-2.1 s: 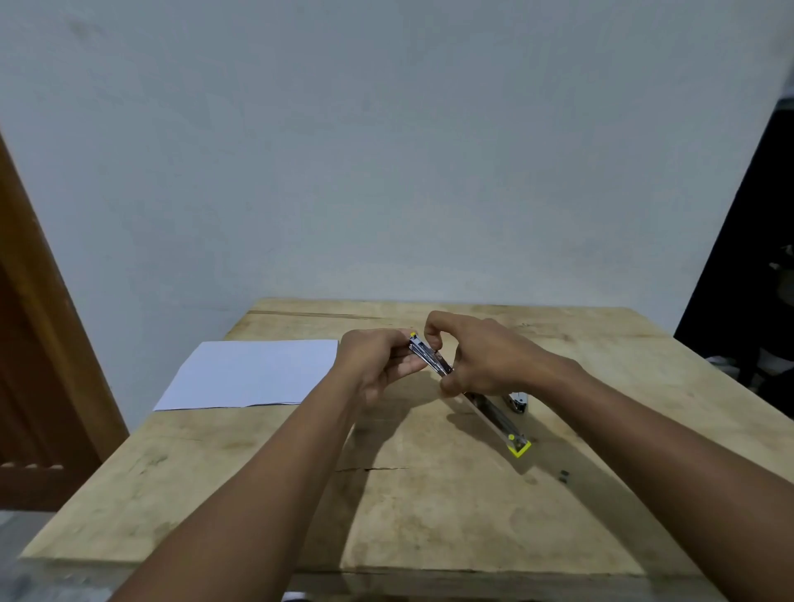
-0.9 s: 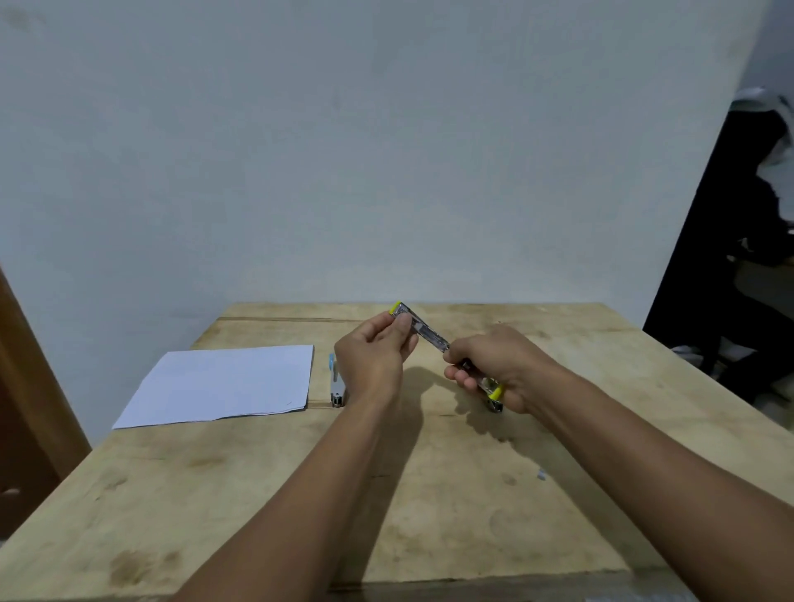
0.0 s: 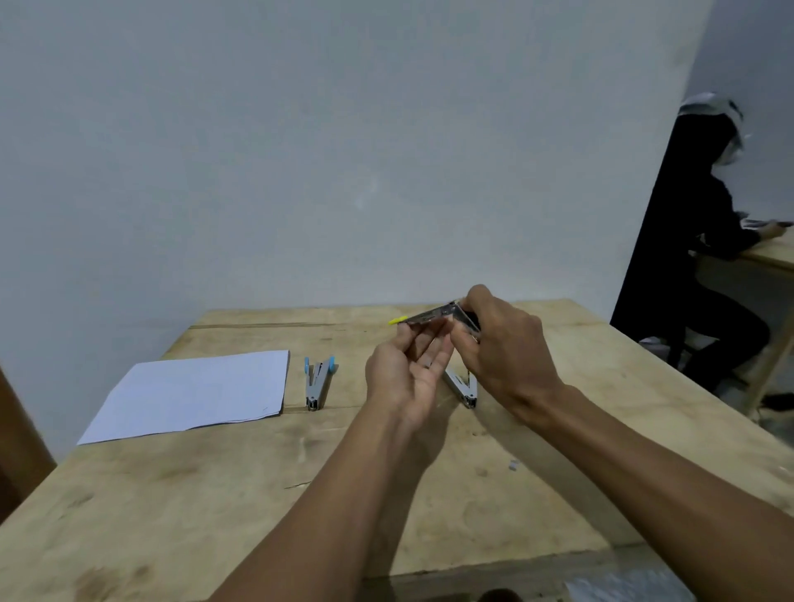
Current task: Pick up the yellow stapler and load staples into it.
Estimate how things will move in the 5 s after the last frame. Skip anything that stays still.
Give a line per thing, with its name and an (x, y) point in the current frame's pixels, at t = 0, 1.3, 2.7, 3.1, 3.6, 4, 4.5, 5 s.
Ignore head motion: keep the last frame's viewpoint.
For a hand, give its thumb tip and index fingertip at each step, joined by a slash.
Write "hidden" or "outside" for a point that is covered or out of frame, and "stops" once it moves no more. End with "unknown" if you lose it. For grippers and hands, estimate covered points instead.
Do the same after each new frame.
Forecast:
yellow stapler: (452, 310) (428, 354) (453, 448) stops
left hand: (414, 331)/(433, 322) (414, 300)/(424, 310) (526, 416)/(526, 388) (535, 398)/(532, 402) (528, 407)/(514, 401) (527, 396)/(514, 397) (530, 396)/(525, 395) (523, 386)/(531, 374)
right hand: (458, 318)/(469, 315) (466, 343)/(463, 362) (565, 407)/(557, 410) (568, 410)/(562, 412) (565, 409)/(564, 414) (563, 407)/(563, 412) (560, 406)/(564, 411) (561, 384)/(552, 385)

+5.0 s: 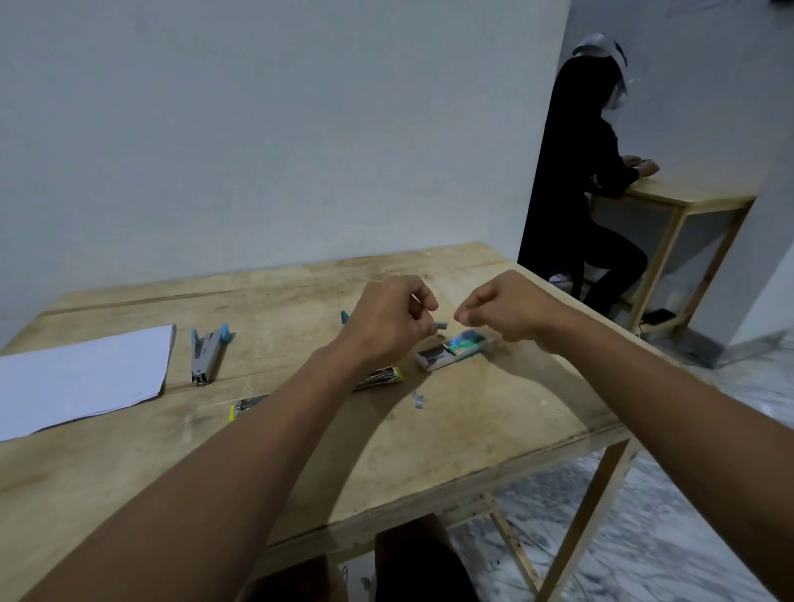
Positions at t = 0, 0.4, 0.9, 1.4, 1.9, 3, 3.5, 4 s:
yellow stapler: (318, 392) (318, 392) (301, 407) (297, 411) (299, 411) (290, 412) (295, 412) (298, 410)
strip of staples: (439, 325) (418, 321) (355, 365) (345, 376) (349, 379) hidden hidden hidden
left hand: (426, 324)/(432, 310) (412, 324)/(408, 276) (341, 393)/(330, 375) (336, 390)/(328, 386) (333, 389)/(329, 384) (333, 389)/(327, 389) (332, 387)/(331, 381) (329, 384)/(345, 375)
right hand: (463, 318)/(455, 320) (427, 328)/(428, 331) (362, 362)/(363, 365) (356, 373)/(352, 374) (357, 377)/(351, 375) (322, 358)/(321, 362) (363, 364)/(361, 371) (368, 370)/(358, 371)

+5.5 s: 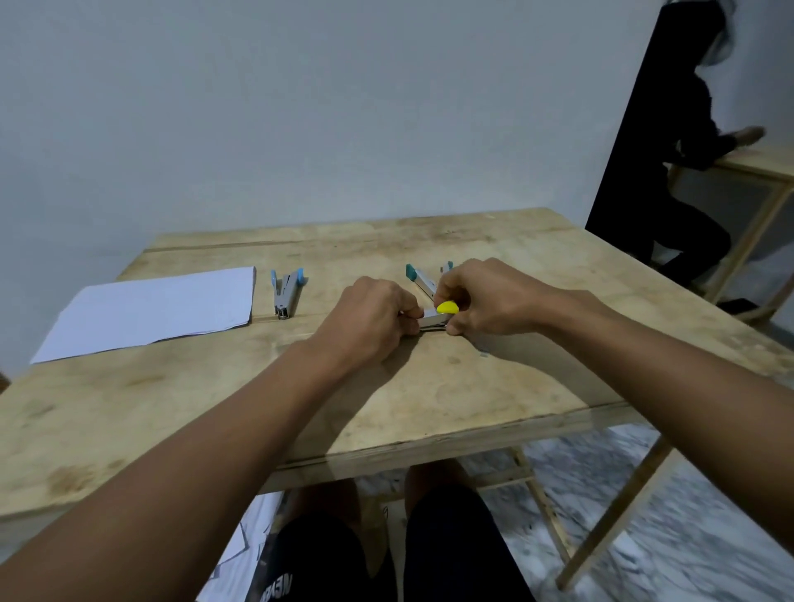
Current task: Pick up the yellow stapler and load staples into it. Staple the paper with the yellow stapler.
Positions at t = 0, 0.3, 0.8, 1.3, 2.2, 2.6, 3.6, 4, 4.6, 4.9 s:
yellow stapler: (431, 320) (419, 310) (385, 257) (347, 233) (180, 265) (237, 232) (270, 194) (249, 187) (250, 193) (250, 234)
white paper sheets: (154, 312) (154, 312) (154, 312) (154, 312) (163, 311) (146, 252) (154, 214) (128, 181) (121, 183) (102, 201)
left hand: (416, 318)/(422, 312) (406, 316)/(425, 296) (382, 291)/(396, 290) (335, 263)/(361, 258) (61, 308)/(35, 258) (72, 234)/(42, 257) (37, 190)/(93, 213) (116, 214)/(119, 212) (168, 214)/(170, 216) (155, 226)/(161, 230)
right hand: (446, 330)/(441, 312) (442, 316)/(431, 295) (397, 254)/(395, 234) (333, 214)/(347, 225) (180, 282)/(194, 275) (201, 238)/(199, 242) (221, 207)/(236, 204) (200, 199)/(244, 194) (201, 206)/(222, 205) (213, 232)/(234, 235)

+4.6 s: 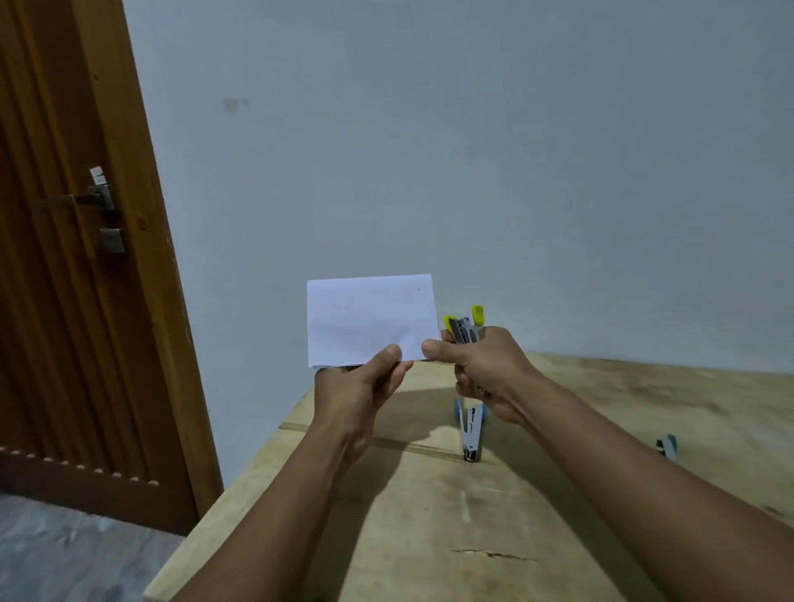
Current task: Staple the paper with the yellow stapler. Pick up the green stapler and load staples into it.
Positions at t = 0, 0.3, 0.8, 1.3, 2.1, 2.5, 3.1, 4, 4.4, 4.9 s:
yellow stapler: (466, 338) (456, 373) (446, 369) (432, 368) (447, 377) (437, 357) (387, 410) (455, 382) (539, 421) (538, 435)
white paper sheets: (372, 320) (353, 331) (358, 340) (364, 340) (369, 332) (347, 338) (344, 418) (355, 417) stops
left hand: (399, 349)/(395, 347) (383, 355)/(382, 356) (388, 361)/(385, 368) (392, 362)/(390, 367) (393, 356)/(391, 361) (369, 365)/(368, 373) (312, 424)/(300, 426) (350, 378)/(346, 369) (556, 462)/(529, 439) (555, 441)/(537, 425)
right hand: (423, 344)/(439, 345) (424, 366)/(439, 370) (429, 391)/(453, 358) (421, 381)/(426, 371) (419, 344)/(422, 370) (399, 371)/(409, 369) (394, 426)/(402, 418) (437, 389)/(441, 382) (536, 419)/(545, 428) (551, 400)/(573, 421)

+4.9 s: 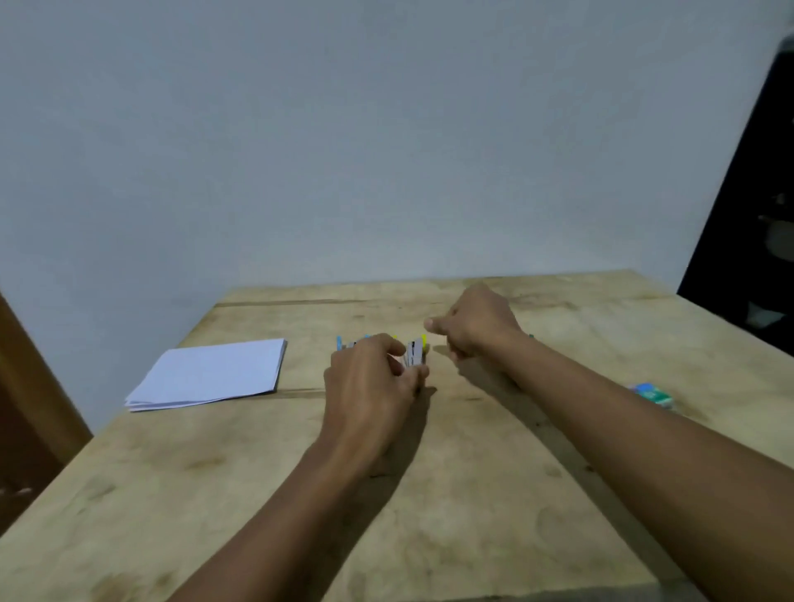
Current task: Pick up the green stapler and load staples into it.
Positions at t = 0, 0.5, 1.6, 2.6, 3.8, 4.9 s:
green stapler: hidden (529, 364) (495, 314) (447, 287) (645, 301) (563, 405)
left hand: (425, 358)/(410, 346) (496, 333)/(476, 356) (430, 291)/(443, 274) (422, 279)/(406, 266) (560, 354)/(569, 341) (536, 398)/(523, 382)
right hand: (427, 320)/(447, 336) (518, 332)/(533, 338) (470, 336)/(457, 287) (462, 284)/(478, 281) (602, 306)/(613, 301) (606, 394)/(604, 403)

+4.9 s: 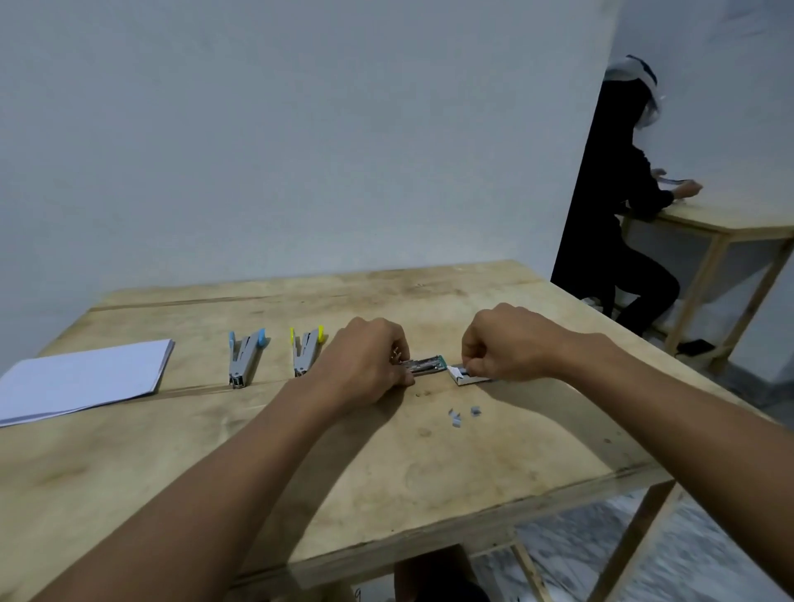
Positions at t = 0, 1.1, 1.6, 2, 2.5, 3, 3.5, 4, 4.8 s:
green stapler: (409, 366) (404, 370) (392, 374) (386, 376) (386, 376) (386, 375) (388, 373) (387, 373) (382, 361)
strip of staples: hidden (430, 338) (417, 350) (396, 369) (397, 370) hidden hidden hidden hidden
left hand: (416, 372)/(406, 359) (414, 376)/(392, 366) (392, 379)/(384, 368) (392, 385)/(381, 368) (392, 386)/(380, 367) (391, 385)/(379, 369) (393, 385)/(380, 373) (391, 383)/(387, 366) (374, 343)/(369, 288)
right hand: (474, 362)/(473, 370) (432, 345)/(435, 335) (419, 356)/(409, 351) (404, 371)/(395, 366) (404, 375)/(390, 356) (452, 339)/(422, 363) (376, 348)/(380, 353) (389, 364)/(392, 373) (427, 373)/(416, 330)

